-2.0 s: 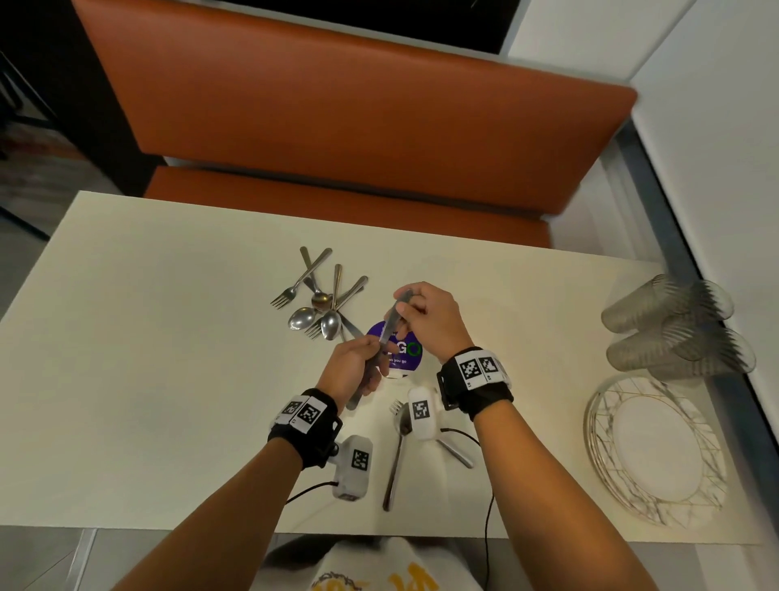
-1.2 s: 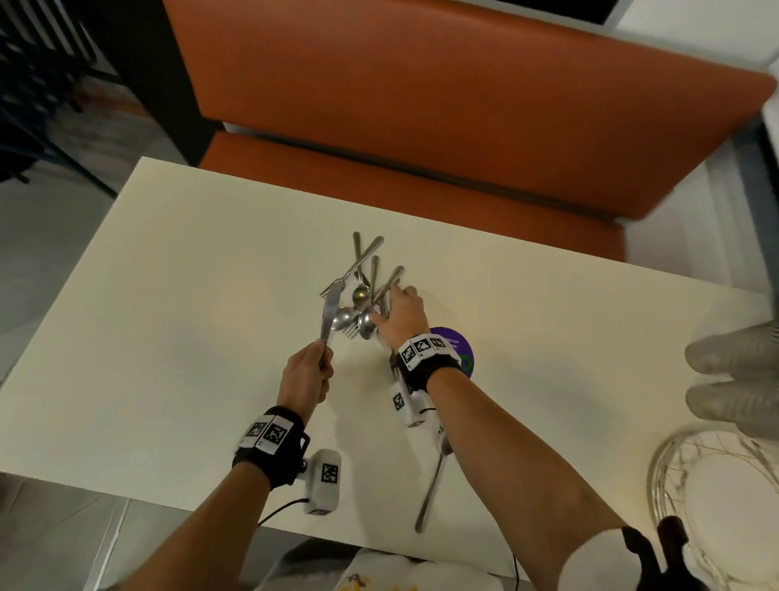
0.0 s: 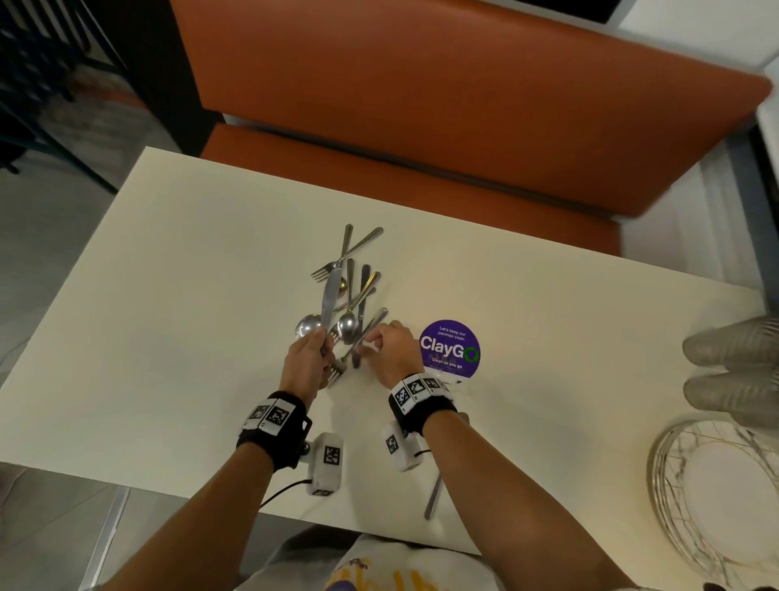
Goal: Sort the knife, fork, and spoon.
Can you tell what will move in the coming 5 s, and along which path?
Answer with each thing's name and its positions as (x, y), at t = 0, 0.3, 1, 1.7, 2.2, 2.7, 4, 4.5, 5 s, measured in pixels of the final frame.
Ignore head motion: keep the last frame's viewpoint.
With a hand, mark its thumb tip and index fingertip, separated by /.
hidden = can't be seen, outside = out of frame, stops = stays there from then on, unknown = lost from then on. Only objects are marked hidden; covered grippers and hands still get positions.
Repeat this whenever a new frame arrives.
silver table knife: (329, 307) (314, 314) (328, 324) (316, 328) (317, 319) (367, 315) (484, 417) (501, 401) (502, 343)
silver table knife: (362, 314) (358, 315) (364, 315) (363, 313) (368, 313) (424, 331) (464, 358) (478, 352) hidden
left hand: (323, 332)/(329, 349) (316, 338)/(320, 354) (325, 339)/(330, 358) (317, 346)/(320, 364) (319, 338)/(323, 354) (358, 329)/(364, 346) (448, 369)/(454, 392) (433, 372)/(445, 402) (434, 334)/(437, 329)
right hand: (356, 347)/(366, 342) (354, 345)/(366, 334) (378, 351)/(393, 349) (378, 338)/(386, 331) (389, 348)/(398, 338) (424, 347)/(425, 336) (487, 321)/(493, 307) (517, 315)/(505, 317) (518, 328)/(514, 330)

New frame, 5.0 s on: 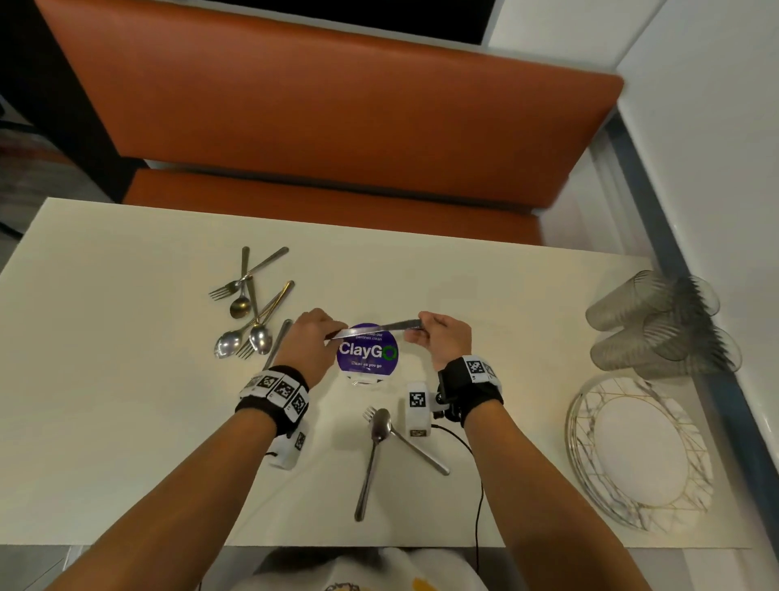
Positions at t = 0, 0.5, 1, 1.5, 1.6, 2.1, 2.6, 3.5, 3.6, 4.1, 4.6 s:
silver spoon: (372, 462) (372, 462) (372, 462) (372, 462) (372, 462) (372, 462) (372, 462) (231, 329) (212, 330) (194, 337) (196, 340)
left hand: (342, 336)/(345, 332) (333, 330)/(339, 330) (335, 326)/(342, 325) (330, 335)/(335, 322) (327, 344)/(333, 330) (319, 396)/(329, 388) (314, 396)/(324, 388) (223, 329)/(245, 345) (206, 331)/(228, 343) (185, 334)/(209, 345) (189, 338)/(212, 345)
right hand: (422, 319)/(418, 321) (408, 338)/(410, 331) (410, 337)/(413, 334) (417, 347)/(415, 331) (416, 353)/(409, 342) (385, 409)/(389, 403) (387, 411)/(390, 410) (237, 287)/(241, 289) (242, 286)/(242, 289) (265, 315)/(249, 314) (264, 321)/(255, 321)

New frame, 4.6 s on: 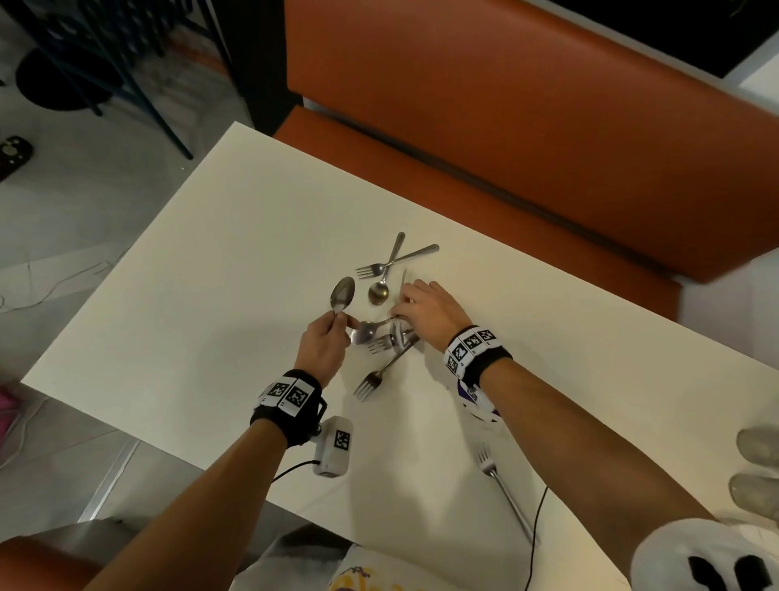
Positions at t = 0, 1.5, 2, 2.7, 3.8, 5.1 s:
silver spoon: (336, 314) (363, 352) (329, 340) (340, 335) (381, 360) (327, 351)
silver spoon: (400, 311) (369, 342) hidden hidden hidden hidden
silver spoon: (374, 327) hidden (378, 327) (410, 294) (390, 350) hidden
silver spoon with golden sheen: (387, 271) (387, 271) (387, 271) (387, 271) (387, 271) (377, 310)
left hand: (338, 315)/(356, 329) (367, 361)/(372, 376) (334, 357)/(336, 363) (342, 348)/(354, 351) (380, 366)/(399, 372) (324, 355)/(340, 359)
right hand: (403, 319)/(394, 315) (409, 326)/(402, 322) (392, 328)/(381, 318) (415, 298)/(411, 295) (414, 336)/(411, 333) (390, 317)/(382, 306)

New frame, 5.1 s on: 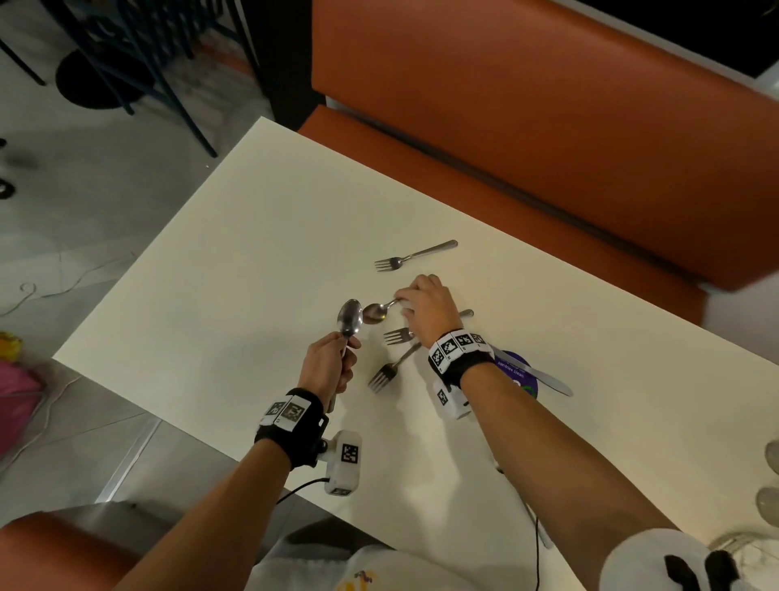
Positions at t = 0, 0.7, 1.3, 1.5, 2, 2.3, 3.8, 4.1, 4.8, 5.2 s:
silver spoon: (343, 341) (365, 352) (444, 399) (453, 406) (455, 414) (471, 415) (530, 391) (535, 396) (538, 402) (538, 402)
silver spoon with golden sheen: (393, 303) (409, 300) (457, 373) (466, 387) hidden hidden hidden hidden hidden hidden
silver fork: (533, 517) (533, 517) (533, 517) (533, 517) (533, 517) (533, 517) (533, 517) (533, 517) (501, 470) (455, 434)
left hand: (340, 344)/(356, 348) (363, 346)/(380, 354) (433, 389)/(450, 397) (437, 395)/(456, 408) (447, 392)/(465, 407) (467, 394)/(481, 409) (489, 376)/(490, 365) (483, 378)/(485, 359) (445, 413)/(456, 410) (429, 406)/(442, 392)
right hand: (407, 310)/(398, 299) (415, 309)/(416, 307) (461, 367)/(468, 364) (496, 350)/(500, 348) (481, 366)/(486, 358) (504, 364)/(497, 364) (570, 408)/(562, 409) (565, 427)/(556, 425) (485, 456)/(484, 450) (440, 371)/(446, 365)

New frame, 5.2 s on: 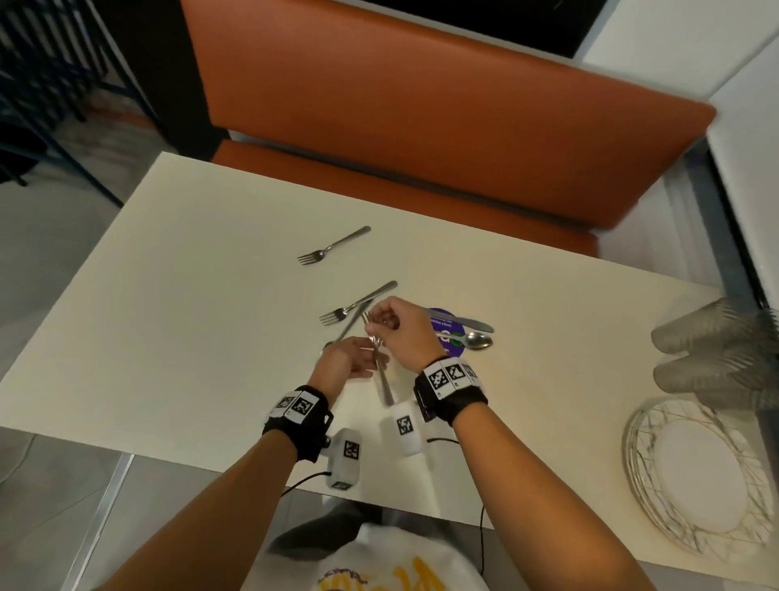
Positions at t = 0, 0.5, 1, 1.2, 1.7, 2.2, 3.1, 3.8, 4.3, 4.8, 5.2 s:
silver fork: (377, 357) (302, 303) (293, 301) (289, 299) (303, 294) (314, 313) (280, 316) (300, 310) (318, 316) (308, 304) (286, 286)
silver fork: (359, 302) (359, 302) (350, 308) (350, 303) (321, 287) (319, 306) hidden hidden hidden hidden hidden
silver fork: (349, 327) (349, 327) (349, 327) (349, 327) (349, 327) (349, 327) (345, 334) (320, 306) (320, 310) hidden hidden
left hand: (366, 359)/(378, 349) (301, 317)/(315, 317) (291, 309)/(308, 308) (287, 311)/(304, 305) (307, 300)/(321, 301) (309, 318)/(330, 314) (277, 326)/(293, 324) (301, 315)/(318, 321) (312, 321)/(333, 325) (303, 313)/(319, 315) (285, 294)/(297, 295)
right hand: (369, 327)/(372, 320) (348, 268)/(342, 269) (354, 302)/(352, 304) (356, 301)/(353, 304) (321, 284)/(325, 284) (329, 281)/(331, 283) (342, 345)/(330, 343) (319, 296)/(326, 287) (333, 294)/(327, 292) (318, 273)/(317, 278) (338, 250)/(325, 238)

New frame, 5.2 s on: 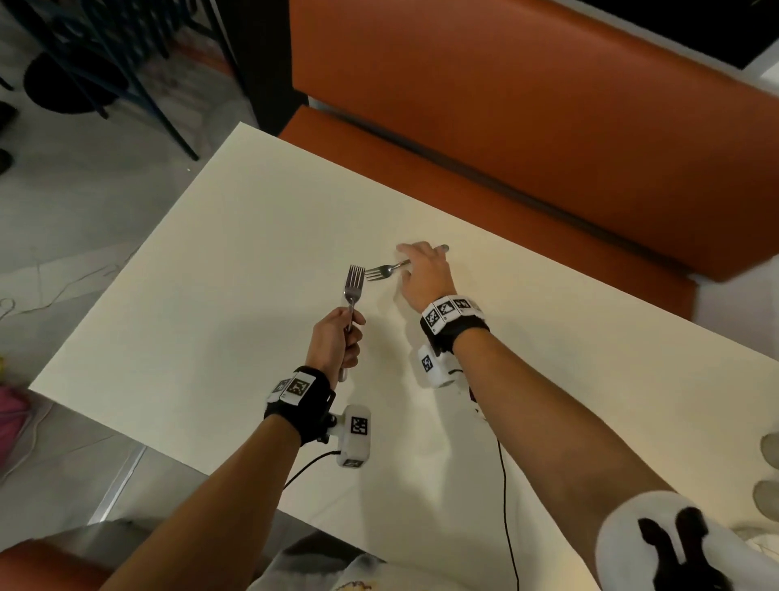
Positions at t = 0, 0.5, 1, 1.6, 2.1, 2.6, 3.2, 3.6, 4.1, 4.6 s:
silver fork: (349, 312) (348, 309) (366, 317) (417, 373) (423, 379) (429, 390) (514, 404) (514, 421) (511, 420) (521, 427)
silver fork: (404, 262) (405, 286) (414, 298) (423, 363) (440, 370) hidden hidden hidden hidden hidden
left hand: (346, 319)/(359, 326) (346, 317)/(358, 323) (363, 316)/(380, 328) (412, 370)/(432, 383) (422, 379)/(441, 392) (426, 385)/(440, 405) (476, 416)/(482, 410) (476, 409)/(484, 401) (469, 408)/(480, 400) (483, 420)/(492, 406)
right hand: (410, 273)/(399, 255) (402, 290)/(399, 290) (421, 285)/(427, 273) (423, 348)/(433, 335) (461, 347)/(458, 347) (457, 351)/(466, 339) (564, 404)/(560, 395) (553, 437)/(547, 430) (548, 440)/(546, 440) (563, 465)/(567, 452)

